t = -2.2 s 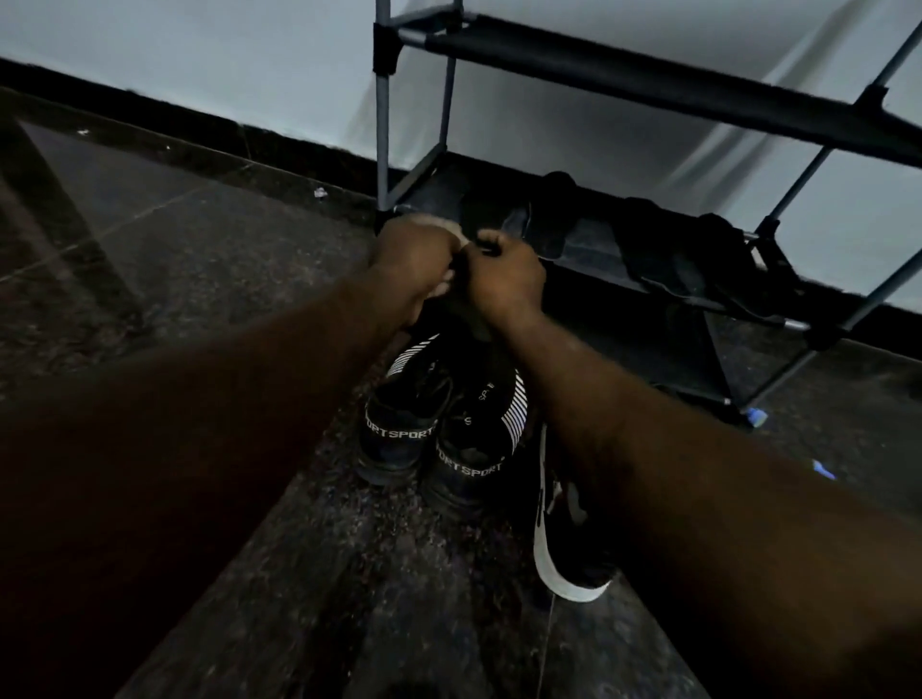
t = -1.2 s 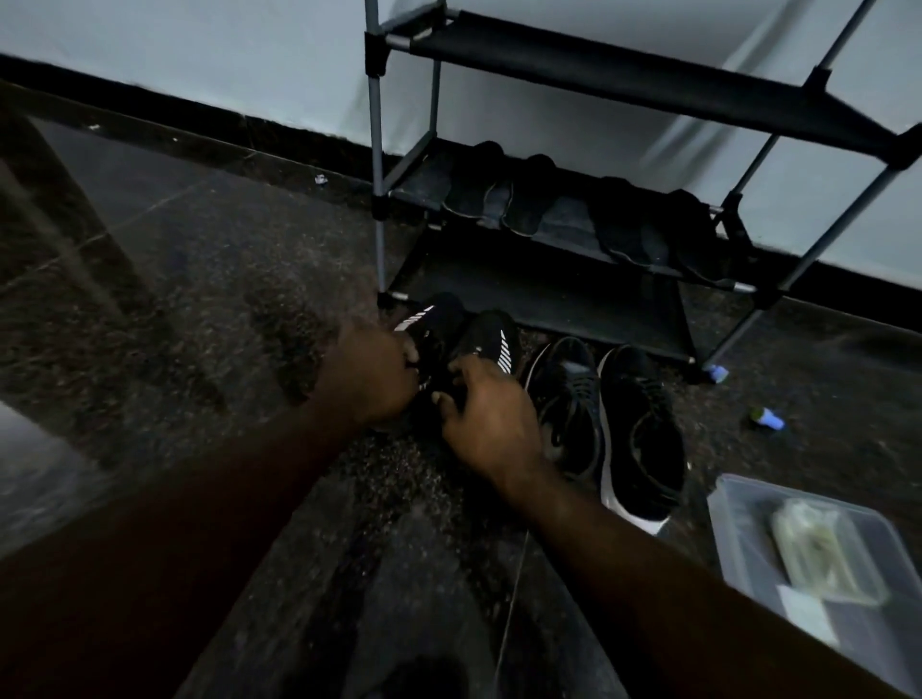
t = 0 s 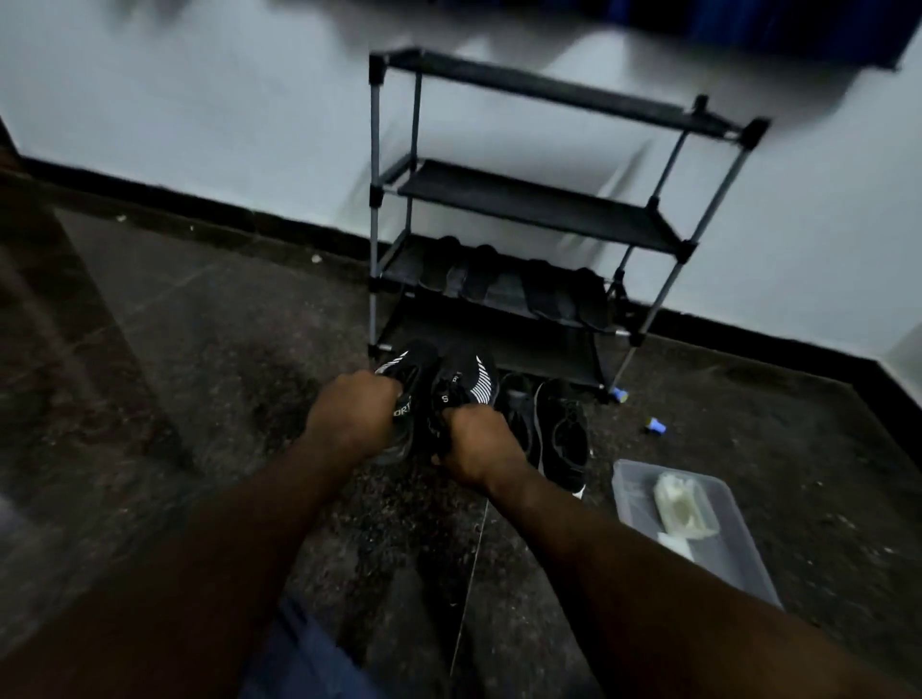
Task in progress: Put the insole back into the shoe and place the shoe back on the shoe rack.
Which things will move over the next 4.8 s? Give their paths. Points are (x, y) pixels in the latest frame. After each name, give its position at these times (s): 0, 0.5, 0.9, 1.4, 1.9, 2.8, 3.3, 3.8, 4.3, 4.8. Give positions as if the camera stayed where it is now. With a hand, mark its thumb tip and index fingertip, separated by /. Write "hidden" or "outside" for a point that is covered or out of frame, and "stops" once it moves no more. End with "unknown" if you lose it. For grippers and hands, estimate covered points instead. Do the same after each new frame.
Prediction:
black sport shoe with white stripes: (403, 393) (386, 304) (408, 137) outside outside outside outside (423, 9) (423, 7) (425, 1)
black sport shoe with white stripes: (461, 399) (479, 302) (508, 135) outside outside outside (476, 48) (485, 58) stops
left hand: (397, 416)/(391, 399) (345, 309)/(370, 279) (370, 111)/(409, 91) outside outside outside outside (389, 9)/outside outside outside
right hand: (437, 454)/(443, 431) (451, 406)/(459, 338) (483, 223)/(491, 161) (457, 20)/outside outside outside (460, 8)/(476, 10) (469, 31)/(483, 24) (469, 24)/(484, 24) (492, 24)/(506, 20)

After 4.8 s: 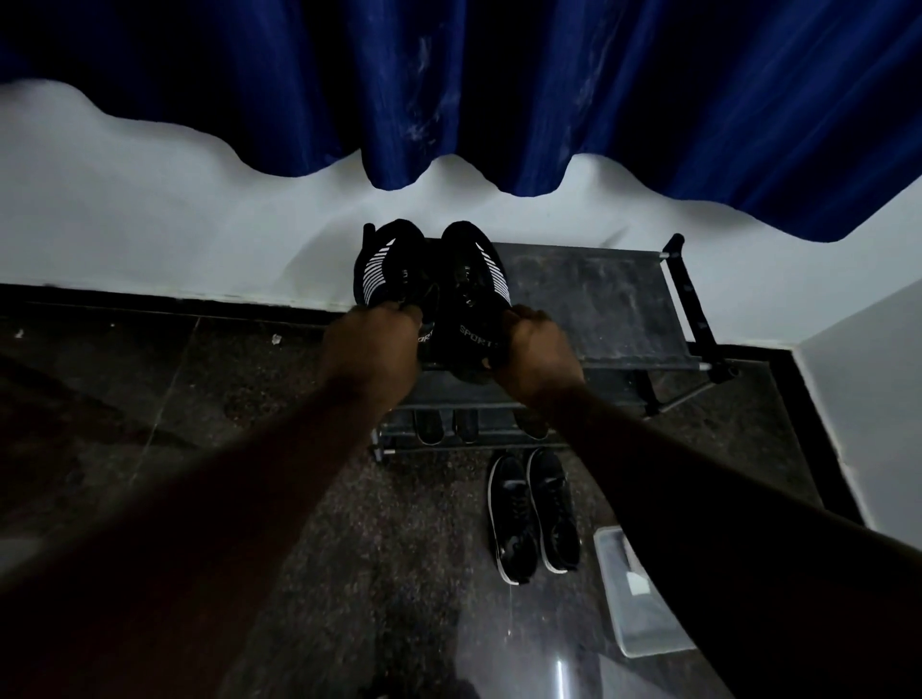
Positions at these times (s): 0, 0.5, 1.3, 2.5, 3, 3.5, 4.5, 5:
black sneaker with white sole: (511, 517) (511, 517) (511, 517) (511, 517) (519, 519) (527, 535) (722, 413) (639, 275)
black sneaker with white sole: (553, 510) (553, 510) (553, 510) (553, 510) (557, 512) (569, 531) (858, 412) (712, 287)
left hand: (396, 341)/(408, 313) (432, 310)/(396, 299) (432, 346)/(414, 328) (563, 584)/(561, 575) (528, 598)/(526, 581) (545, 574)/(532, 564) (766, 483)/(739, 454) (659, 340)/(656, 323)
right hand: (489, 366)/(498, 329) (465, 309)/(494, 315) (453, 357)/(466, 322) (597, 590)/(588, 568) (563, 584)/(562, 549) (581, 571)/(582, 559) (897, 537)/(859, 479) (735, 368)/(716, 332)

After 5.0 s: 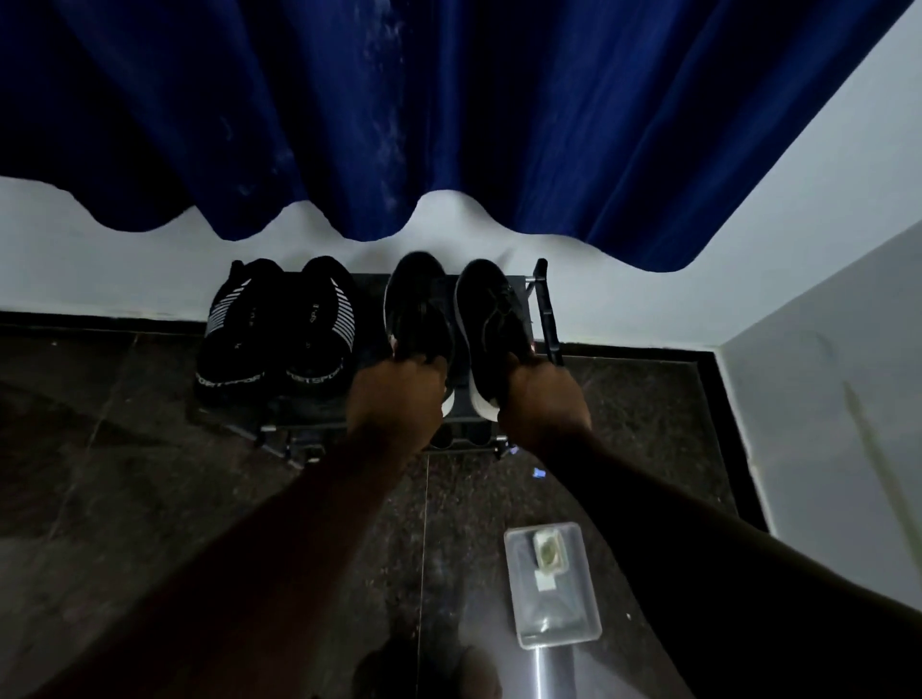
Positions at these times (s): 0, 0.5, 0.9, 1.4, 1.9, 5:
black sneaker with white sole: (419, 326) (430, 323) (431, 324) (430, 336) (423, 353) hidden
black sneaker with white sole: (493, 333) (496, 322) (498, 326) (497, 341) (492, 356) hidden
small blue bottle: (539, 473) hidden hidden hidden hidden (533, 509)
left hand: (426, 388)/(433, 369) (437, 389)/(436, 373) (435, 389)/(433, 377) (443, 448)/(450, 380) (432, 512)/(452, 449) (509, 490)/(505, 488)
right hand: (510, 408)/(503, 372) (505, 392)/(497, 368) (501, 399)/(501, 374) (498, 436)/(507, 389) (479, 504)/(484, 468) (535, 512)/(535, 507)

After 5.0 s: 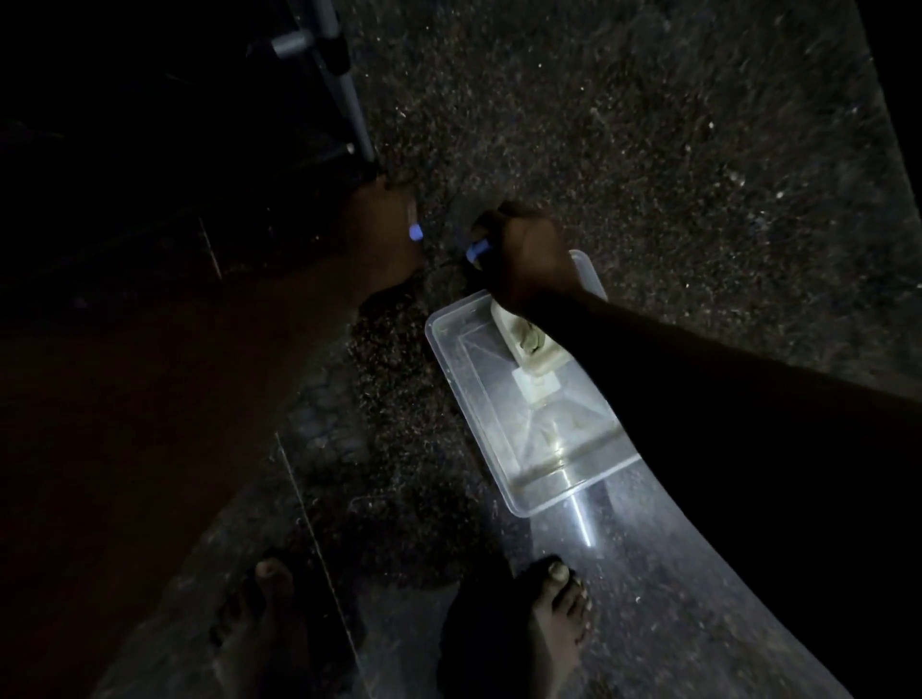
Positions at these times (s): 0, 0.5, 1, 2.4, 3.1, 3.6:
small blue bottle: (413, 231) (464, 341) hidden (447, 316) (411, 114) (391, 114)
small blue bottle: (477, 252) (485, 317) hidden (472, 311) (435, 110) (414, 104)
clear plastic tray: (536, 386) (536, 386) (536, 386) (518, 370) (488, 193) (483, 175)
left hand: (408, 229)/(399, 228) (457, 347)/(454, 331) (467, 354)/(460, 313) (487, 433)/(458, 399) (467, 252)/(412, 213) (503, 298)/(459, 274)
right hand: (480, 253)/(478, 245) (497, 328)/(496, 309) (490, 326)/(498, 306) (580, 388)/(607, 359) (539, 205)/(582, 171) (541, 230)/(592, 193)

